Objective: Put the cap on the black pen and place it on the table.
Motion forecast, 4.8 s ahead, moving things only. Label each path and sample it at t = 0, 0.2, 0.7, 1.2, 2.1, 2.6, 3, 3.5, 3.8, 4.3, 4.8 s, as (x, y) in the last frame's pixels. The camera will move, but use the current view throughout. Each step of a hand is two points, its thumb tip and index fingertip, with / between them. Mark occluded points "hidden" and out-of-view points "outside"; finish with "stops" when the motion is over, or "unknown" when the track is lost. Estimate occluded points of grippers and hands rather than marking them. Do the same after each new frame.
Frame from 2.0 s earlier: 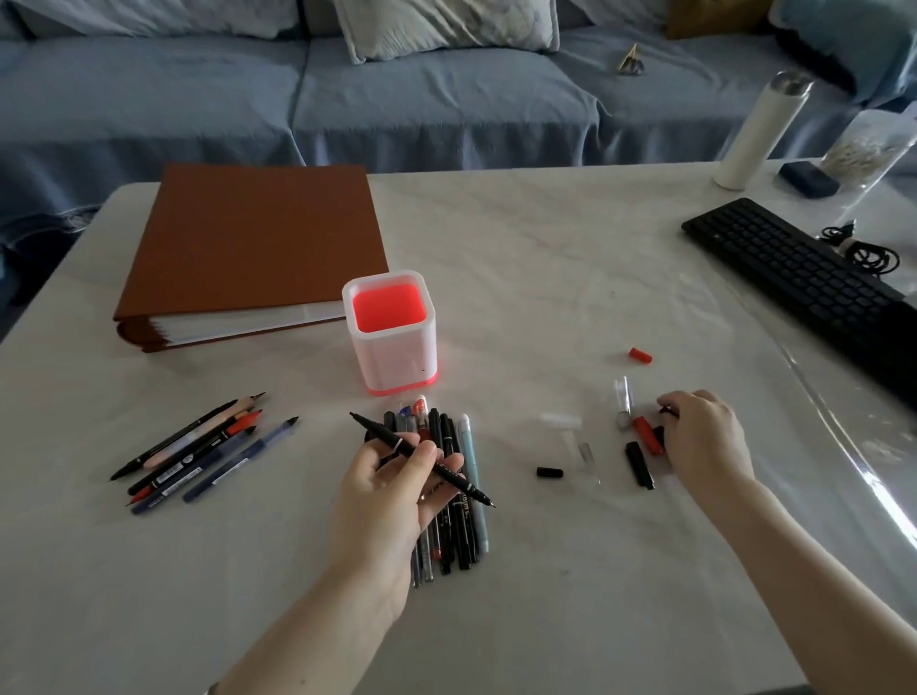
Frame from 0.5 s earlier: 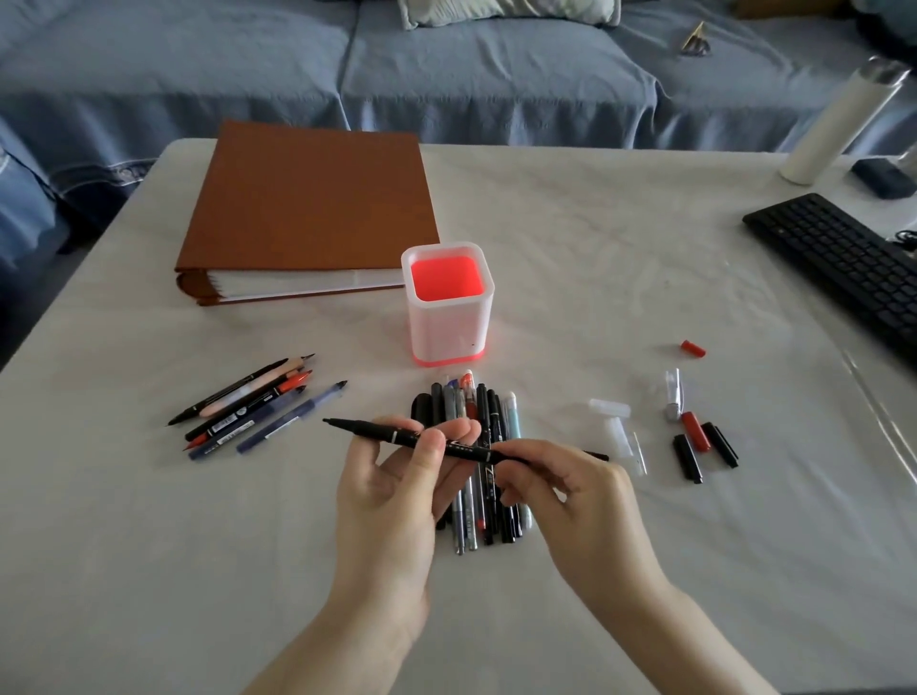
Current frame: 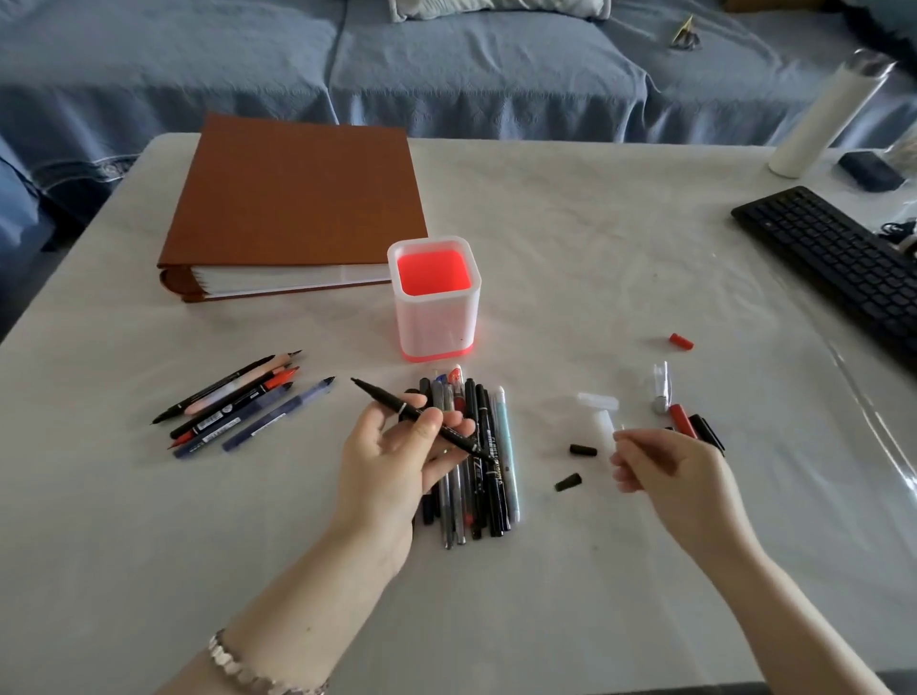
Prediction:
black double-ended marker: (424, 420) (421, 429) (418, 435) (425, 440) (421, 399) (404, 427) (354, 436) (367, 434) (360, 424) (368, 419) (351, 389)
black double-ended marker: (494, 459) (494, 459) (494, 459) (494, 459) (494, 459) (494, 459) (494, 459) (510, 433) (504, 409) (446, 405) (381, 434)
small black cap: (567, 481) (598, 471) (562, 463) (521, 458) (482, 452) (426, 497) (384, 504) (413, 478) (425, 448) (442, 442) (428, 396)
small black cap: hidden hidden hidden hidden hidden hidden hidden (537, 367) (581, 419) (528, 430) (441, 465)
long black cap: (675, 446) (675, 446) (675, 446) (675, 446) (675, 446) (662, 444) hidden hidden hidden (502, 486) (474, 486)
left hand: (435, 409)/(432, 402) (433, 417)/(429, 413) (421, 415)/(419, 420) (440, 421)/(434, 428) (469, 417)/(472, 407) (426, 445)/(440, 434) (383, 450)/(394, 441) (401, 436)/(409, 433) (394, 416)/(398, 415) (405, 413)/(425, 403) (378, 377)/(393, 374)
right hand: (619, 443)/(604, 446) (579, 474)/(573, 454) (549, 467)/(548, 460) (500, 473)/(507, 453) (561, 458)/(576, 439) (658, 449)/(657, 416) (503, 439)/(505, 451) (501, 429)/(513, 442) (495, 405)/(473, 398) (485, 393)/(452, 407) (435, 462)/(460, 510)

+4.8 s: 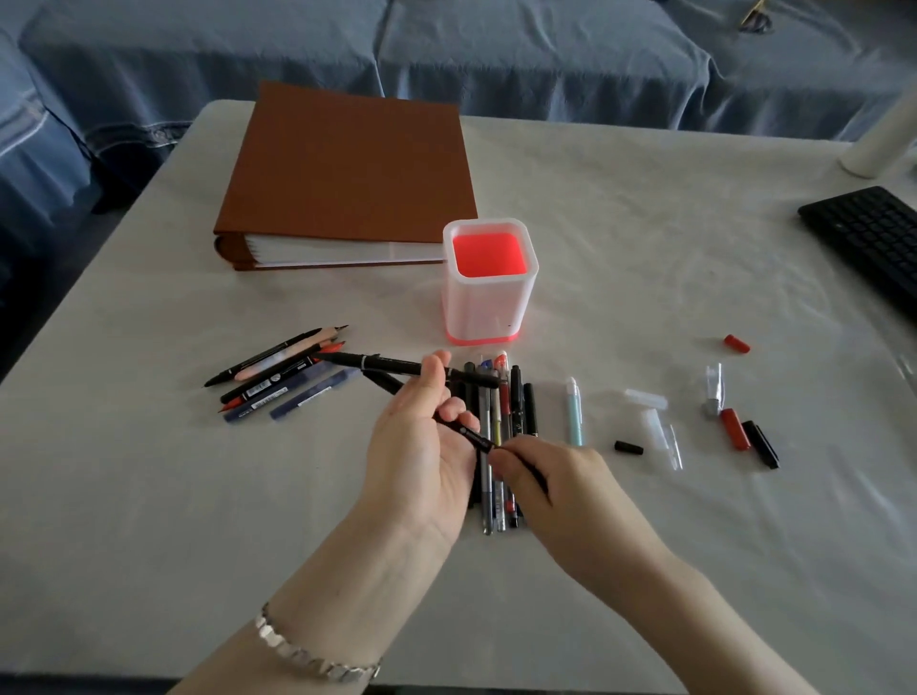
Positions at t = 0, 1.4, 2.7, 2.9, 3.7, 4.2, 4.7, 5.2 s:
black double-ended marker: (408, 368) (270, 390) (228, 353) (309, 335) (360, 378) (306, 420) (176, 407) (283, 383)
black double-ended marker: (437, 416) (336, 430) (311, 392) (352, 407) (396, 442) (330, 474) (224, 444) (340, 413)
small black cap: (487, 381) hidden hidden hidden (320, 409) (320, 409) (341, 416) (436, 444)
small black cap: (496, 451) (448, 464) (474, 443) (499, 405) (452, 394) (390, 437) (266, 408) (372, 378)
long black cap: (536, 476) (498, 481) (522, 463) (546, 427) (506, 415) (500, 432) (494, 448) (489, 462)
left hand: (435, 357)/(452, 356) (320, 362)/(328, 357) (300, 330)/(299, 331) (374, 348)/(388, 339) (429, 383)/(455, 381) (353, 419)/(367, 412) (228, 385)/(233, 384) (320, 365)/(334, 357)
right hand: (489, 448)/(514, 498) (428, 472)/(432, 459) (469, 447)/(459, 461) (479, 411)/(476, 401) (444, 405)/(437, 388) (405, 443)/(397, 431) (338, 411)/(340, 404) (433, 454)/(429, 442)

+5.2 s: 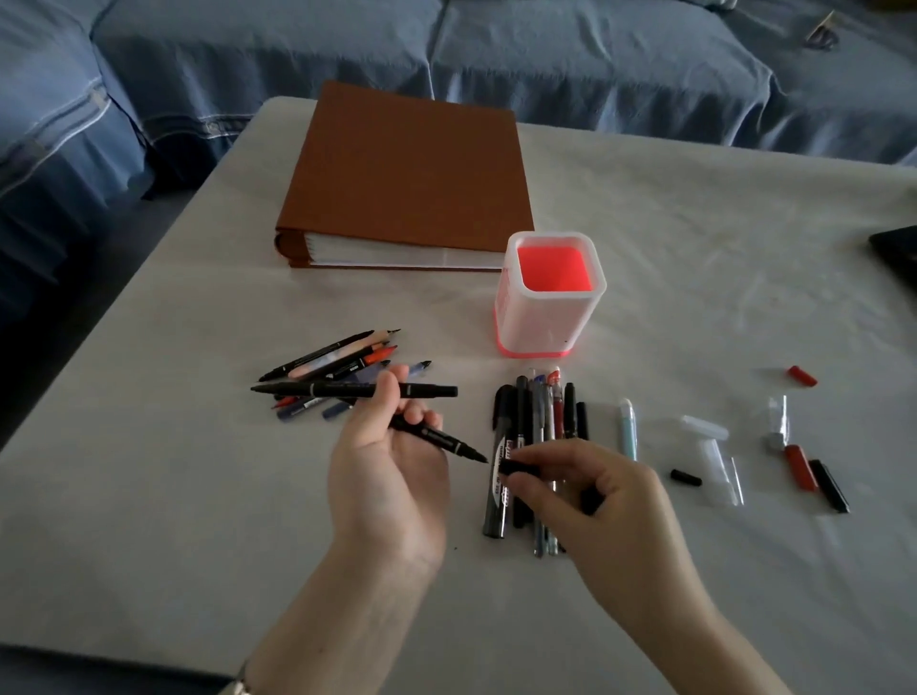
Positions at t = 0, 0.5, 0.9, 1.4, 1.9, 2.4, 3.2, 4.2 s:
black double-ended marker: (354, 390) (410, 392) (427, 384) (468, 396) (462, 405) (484, 411) (494, 430) (543, 438)
black double-ended marker: (411, 426) (457, 428) (460, 424) (488, 433) (482, 440) (506, 447) (514, 467) (479, 425)
small black cap: (517, 469) (534, 456) (530, 468) (622, 459) (685, 452) (688, 456) (693, 462) (693, 462)
small black cap: (685, 477) (685, 477) (685, 477) (685, 477) (685, 477) (656, 471) (615, 481) hidden
small black cap: (441, 391) (493, 417) (516, 426) (539, 445) hidden hidden hidden hidden
long black cap: (590, 499) (600, 499) (587, 499) (667, 485) (692, 496) (726, 512) (677, 517) (704, 491)
left hand: (389, 374)/(406, 367) (442, 380)/(470, 393) (474, 381)/(498, 403) (514, 403)/(529, 400) (502, 404)/(524, 405) (527, 401)/(551, 405) (544, 430)/(579, 445) (535, 447)/(529, 479)
right hand: (502, 475)/(501, 463) (521, 460)/(521, 467) (525, 461)/(519, 501) (614, 473)/(612, 456) (672, 474)/(668, 462) (633, 474)/(642, 466) (593, 484)/(594, 496) (684, 465)/(650, 414)

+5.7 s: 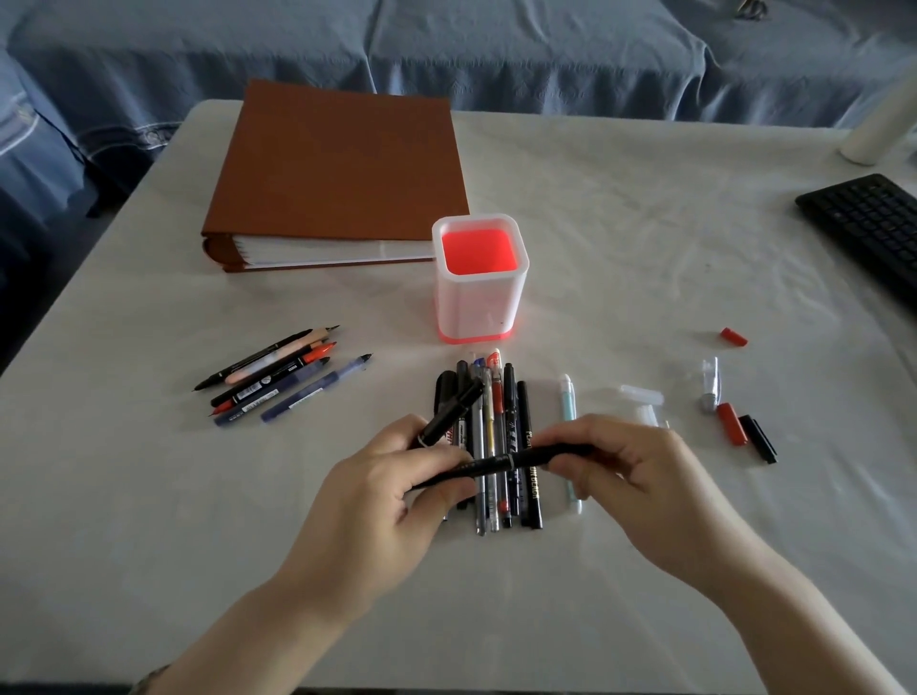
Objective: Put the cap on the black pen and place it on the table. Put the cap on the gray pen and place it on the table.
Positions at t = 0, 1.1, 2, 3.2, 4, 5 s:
black double-ended marker: (484, 466) (479, 458) (562, 453) stops
black double-ended marker: (427, 437) (465, 471) (501, 441) stops
gray pen: (315, 387) (315, 387) (448, 408) (493, 444) (489, 465) (532, 446)
translucent pen cap: (709, 377) (709, 377) (719, 376) (618, 407) (548, 445) (515, 373)
left hand: (479, 479)/(483, 464) (446, 442)/(439, 439) (444, 412)/(446, 411) (503, 465)/(526, 434) (466, 483)/(481, 485) (290, 431)/(285, 411)
right hand: (541, 455)/(514, 440) (482, 401)/(477, 415) (715, 398)/(706, 383) (652, 394)/(595, 406) (517, 443)/(506, 449) (520, 402)/(542, 365)

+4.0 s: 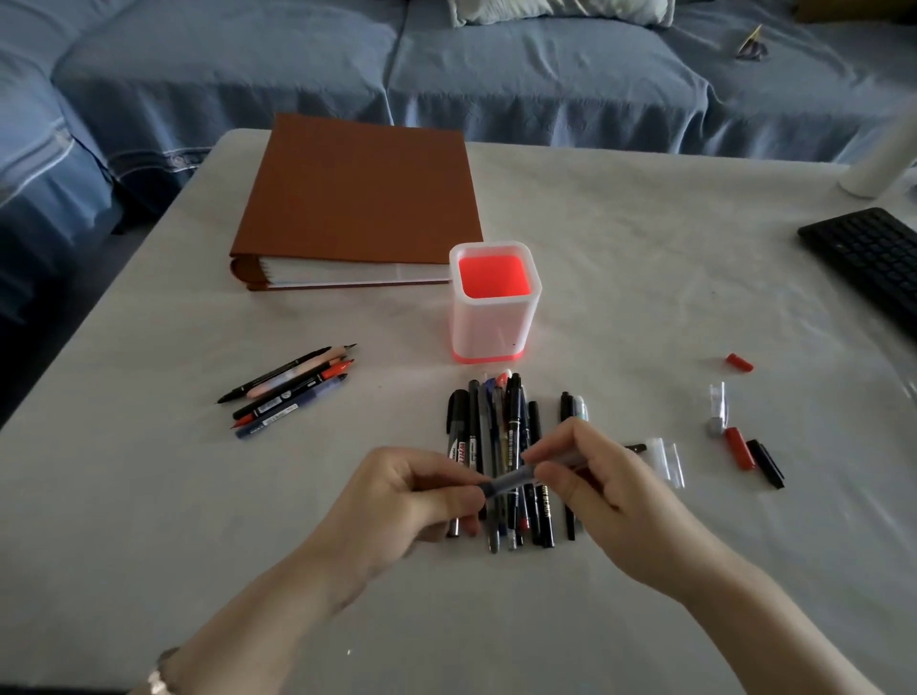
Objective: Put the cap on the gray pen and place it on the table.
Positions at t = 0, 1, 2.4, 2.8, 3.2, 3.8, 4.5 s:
gray pen: (509, 480) (544, 464) (569, 468) stops
gray pen: (291, 407) (303, 403) (475, 464) (477, 465) (463, 471) (473, 493) (473, 480)
translucent pen cap: (566, 461) (528, 393) (556, 395) stops
translucent pen cap: hidden hidden (667, 437) (625, 442) (584, 458) (592, 433) (538, 444)
left hand: (481, 498)/(498, 500) (308, 445)/(303, 426) (476, 464)/(487, 463) (477, 470)/(495, 466) (476, 479)/(487, 464) (487, 502)/(500, 479) (486, 498)/(496, 462)
right hand: (532, 461)/(522, 466) (532, 422)/(553, 386) (643, 434)/(642, 425) (646, 475)/(623, 455) (568, 463)/(555, 446) (596, 437)/(584, 408) (541, 449)/(524, 429)

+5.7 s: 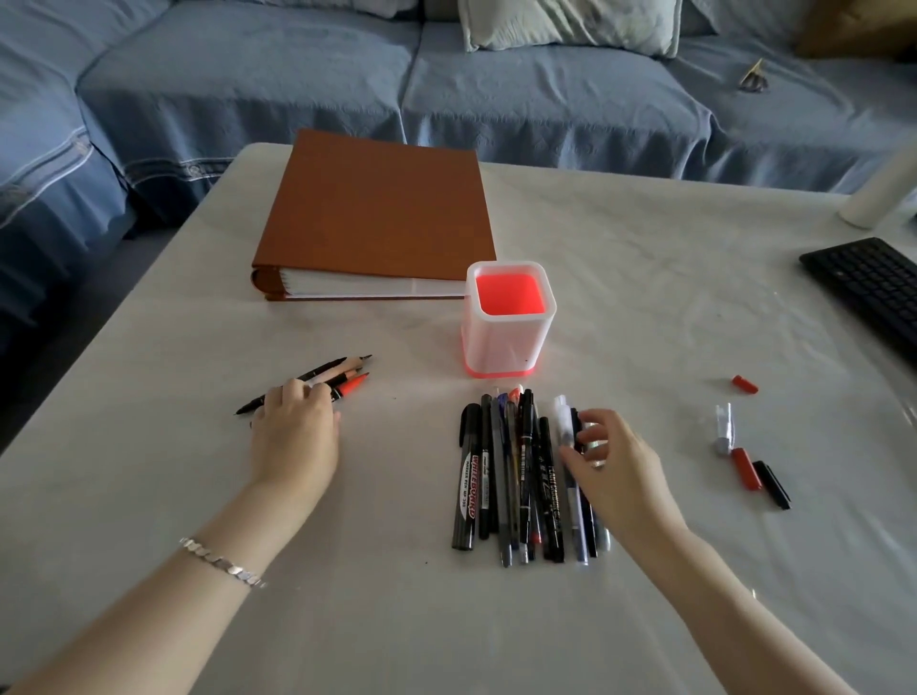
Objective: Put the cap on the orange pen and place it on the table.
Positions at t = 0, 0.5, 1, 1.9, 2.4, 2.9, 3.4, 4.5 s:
orange and black marker: (327, 397) (476, 429) (541, 457) (543, 465) (586, 465) (572, 395) (524, 394) (481, 444)
long orange cap: (747, 469) (755, 462) (764, 455) (665, 456) (719, 463) (653, 370) (503, 350) (421, 423)
small orange cap: (745, 384) (745, 384) (745, 384) (745, 384) (745, 384) (749, 382) (676, 390) (559, 462)
left hand: (322, 427)/(313, 415) (470, 440)/(470, 425) (531, 466)/(550, 461) (544, 480)/(555, 424) (583, 471)/(602, 471) (571, 394)/(596, 404) (500, 374)/(514, 376) (463, 432)/(459, 431)
right hand: (561, 441)/(570, 415) (714, 455)/(698, 436) (719, 454)/(702, 444) (593, 450)/(584, 433) (621, 475)/(598, 457) (757, 392)/(740, 363) (666, 399)/(658, 386) (541, 465)/(530, 467)

